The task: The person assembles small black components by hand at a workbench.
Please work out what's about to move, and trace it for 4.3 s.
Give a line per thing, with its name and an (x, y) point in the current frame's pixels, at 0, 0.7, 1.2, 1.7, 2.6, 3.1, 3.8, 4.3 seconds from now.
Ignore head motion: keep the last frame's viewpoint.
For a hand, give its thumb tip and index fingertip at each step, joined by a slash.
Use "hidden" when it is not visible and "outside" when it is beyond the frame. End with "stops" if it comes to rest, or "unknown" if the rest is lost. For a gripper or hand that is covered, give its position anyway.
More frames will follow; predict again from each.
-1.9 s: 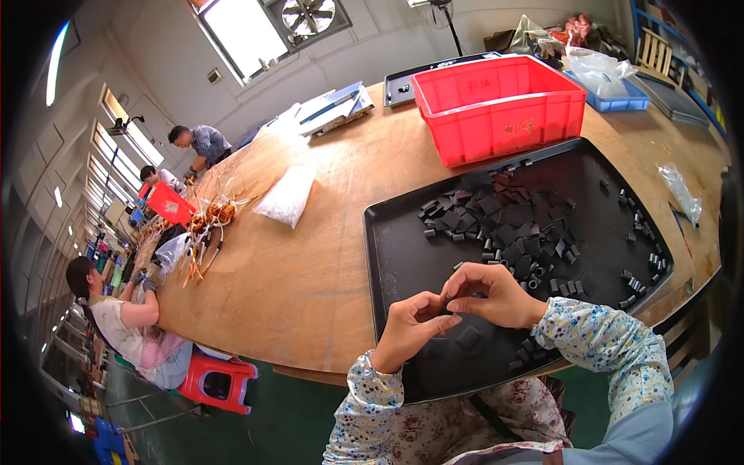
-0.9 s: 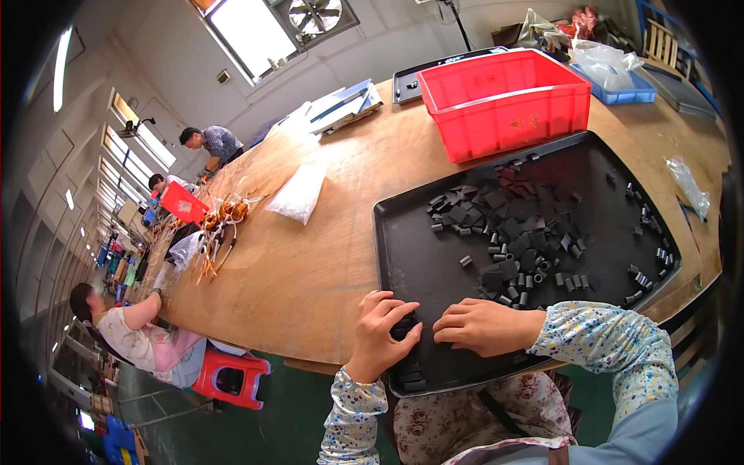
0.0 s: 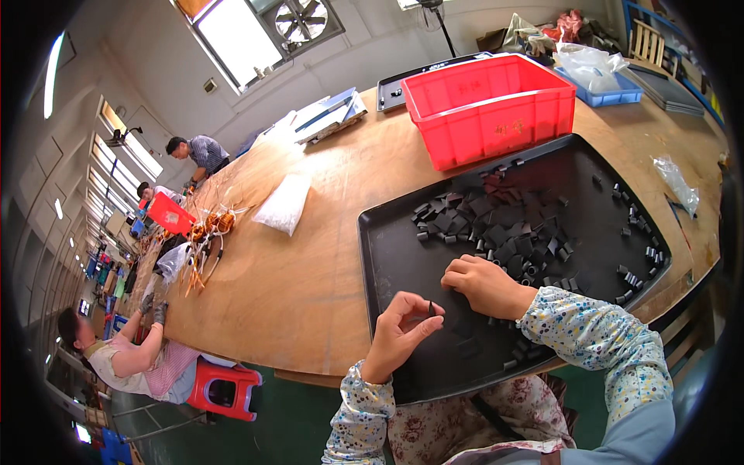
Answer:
black flat sleeve: (460, 335) (460, 335) (460, 335) (461, 321) (439, 294) (445, 307) (439, 299) (434, 308)
left hand: (435, 317)/(432, 306) (436, 330)/(430, 323) (437, 324)/(436, 311) (400, 311)/(400, 301) (444, 300)/(441, 300) (448, 317)/(445, 306) (442, 305)/(440, 297) (441, 312)/(430, 312)
right hand: (463, 289)/(448, 286) (444, 308)/(442, 294) (445, 316)/(438, 310) (458, 332)/(450, 322) (472, 251)/(469, 250) (481, 270)/(477, 267) (451, 294)/(443, 294) (451, 283)/(446, 288)

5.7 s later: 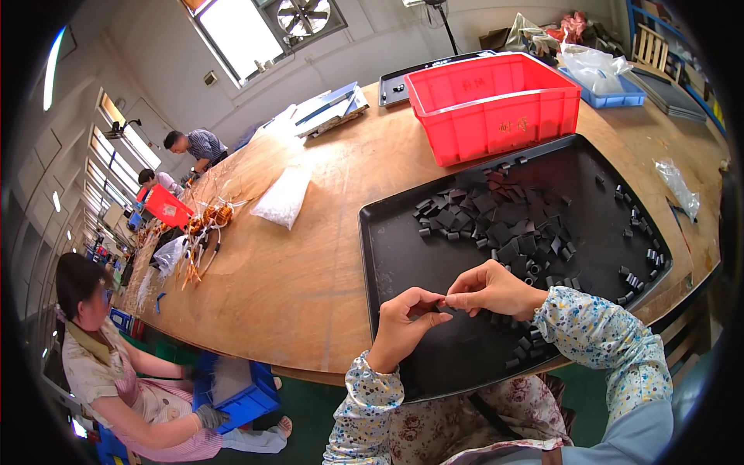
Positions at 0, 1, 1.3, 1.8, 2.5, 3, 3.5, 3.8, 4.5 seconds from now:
black flat sleeve: (441, 306) (444, 308) (445, 311) (449, 313) (444, 309) (441, 301) (387, 287) hidden hidden
black flat sleeve: hidden hidden hidden hidden hidden hidden hidden (469, 305) (437, 292)
left hand: (447, 315)/(441, 299) (450, 317)/(446, 295) (451, 318)/(447, 298) (453, 320)/(450, 303) (448, 316)/(449, 306) (439, 309)/(444, 297) (392, 293)/(393, 279) (395, 300)/(395, 290) (440, 298)/(431, 302)
right hand: (448, 299)/(448, 305) (450, 303)/(447, 307) (454, 308)/(452, 307) (460, 312)/(458, 308) (451, 304)/(444, 295) (454, 306)/(446, 299) (463, 305)/(462, 295) (469, 319)/(463, 303) (483, 264)/(483, 261)

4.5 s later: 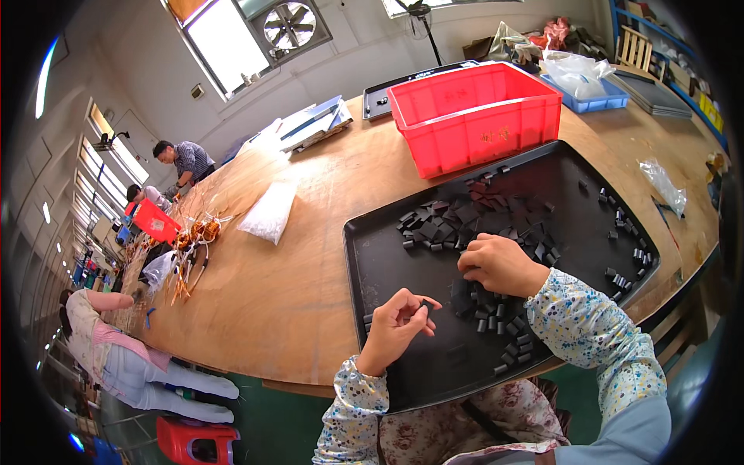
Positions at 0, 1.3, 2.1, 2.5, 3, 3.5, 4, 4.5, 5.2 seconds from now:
black flat sleeve: (423, 303) (431, 306) (424, 314) (430, 316) (427, 311) (430, 312) (379, 293) hidden hidden
black flat sleeve: hidden hidden hidden hidden hidden hidden hidden (439, 299) (429, 311)
small dark cylinder: hidden (446, 266) (365, 275) (365, 275) (365, 275) (365, 275) (365, 275) (365, 275) (354, 274)
left hand: (426, 309)/(417, 313) (434, 315)/(431, 307) (431, 322)/(432, 306) (435, 323)/(433, 308) (434, 321)/(429, 309) (434, 321)/(430, 311) (385, 297)/(387, 286) (410, 306)/(402, 291) (437, 317)/(427, 310)
right hand: (468, 273)/(468, 270) (447, 311)/(430, 306) (450, 306)/(447, 294) (444, 319)/(436, 316) (441, 306)/(435, 288) (439, 310)/(437, 302) (451, 311)/(446, 296) (447, 302)/(439, 292) (377, 273)/(363, 272)

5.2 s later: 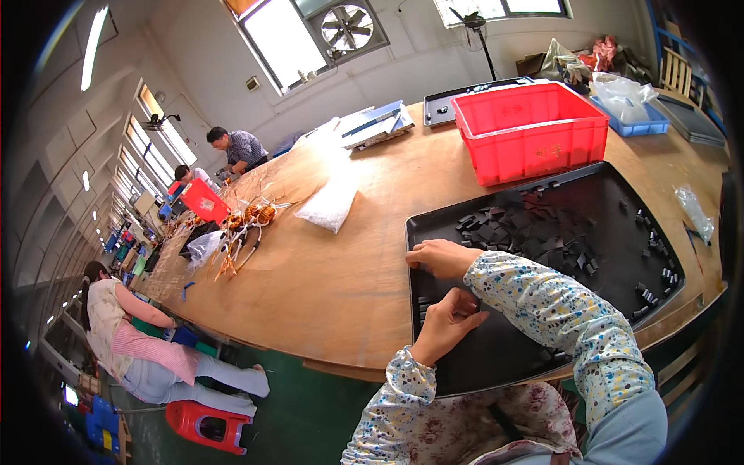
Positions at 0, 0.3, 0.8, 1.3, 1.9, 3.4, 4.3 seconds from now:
black flat sleeve: (477, 306) (474, 310) (475, 313) (475, 310) (437, 280) (425, 292) (425, 292)
small dark cylinder: (414, 264) (458, 277) (485, 298) hidden hidden hidden hidden
left hand: (482, 313)/(474, 306) (479, 318)/(475, 309) (474, 324)/(473, 313) (474, 321)/(474, 310) (436, 290)/(439, 278) (475, 295)/(470, 301) (481, 304)/(481, 295)
right hand: (429, 269)/(416, 266) (467, 283)/(457, 277) (479, 306)/(477, 301) (482, 311)/(479, 306) (488, 299)/(483, 290) (499, 269)/(481, 254) (485, 295)/(483, 288)

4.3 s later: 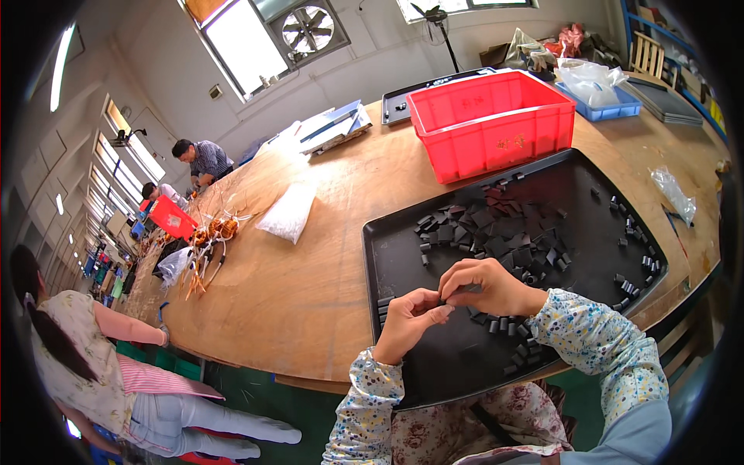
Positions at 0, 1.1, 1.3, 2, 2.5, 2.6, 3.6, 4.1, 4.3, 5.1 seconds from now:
black flat sleeve: (443, 301) (378, 278) (379, 280) (382, 288) (386, 295) stops
black flat sleeve: hidden (470, 297) (465, 287) (401, 300) (422, 308) (424, 308) (435, 313) (432, 312) (390, 277) (380, 290)
small dark cylinder: hidden hidden hidden (409, 276) (444, 286) (448, 287) (438, 304) (432, 310) hidden hidden
left hand: (448, 310)/(447, 300) (381, 272)/(382, 262) (389, 276)/(395, 265) (404, 294)/(403, 299) (432, 314)/(424, 306) (433, 314)/(424, 306) (438, 323)/(434, 312) (435, 318)/(436, 307) (392, 281)/(393, 271) (394, 286)/(391, 280)
right hand: (450, 301)/(447, 294) (468, 306)/(469, 292) (463, 297)/(466, 286) (442, 292)/(432, 276) (449, 291)/(440, 285) (455, 289)/(446, 284) (439, 298)/(440, 295) (440, 309)/(438, 306) (446, 290)/(442, 278) (470, 306)/(465, 293)

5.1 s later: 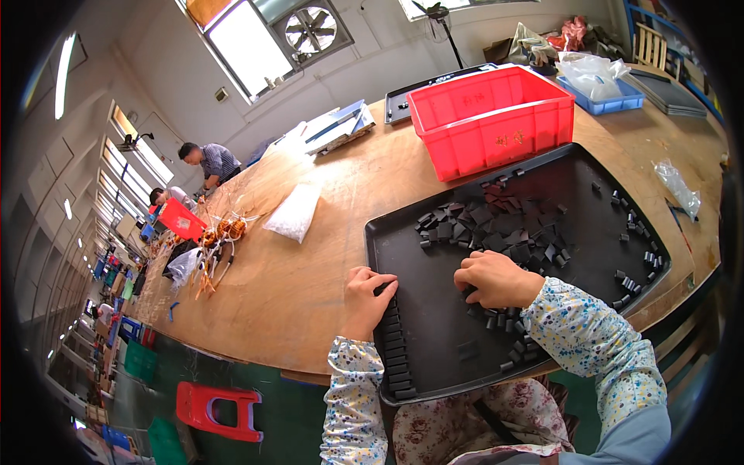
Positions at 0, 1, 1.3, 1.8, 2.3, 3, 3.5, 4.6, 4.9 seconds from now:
black flat sleeve: (468, 292) (444, 284) (455, 288) (451, 295) (451, 291) (385, 283) (383, 276) stops
black flat sleeve: hidden (476, 309) (476, 309) (476, 309) (476, 309) (474, 306) (443, 287) (441, 298) (444, 306)
left hand: (395, 283)/(392, 277) (449, 287)/(444, 289) (459, 296)/(454, 287) (458, 305)/(453, 298) (453, 296)/(454, 287) (396, 274)/(394, 270) (448, 290)/(447, 286) (450, 299)/(448, 298) (452, 307)/(442, 309)
right hand: (470, 302)/(465, 289) (478, 272)/(478, 261) (476, 278)/(476, 271) (458, 278)/(458, 273) (459, 293)/(450, 282) (474, 322)/(471, 310) (467, 283)/(467, 274) (459, 300)/(449, 286) (459, 296)/(449, 281)

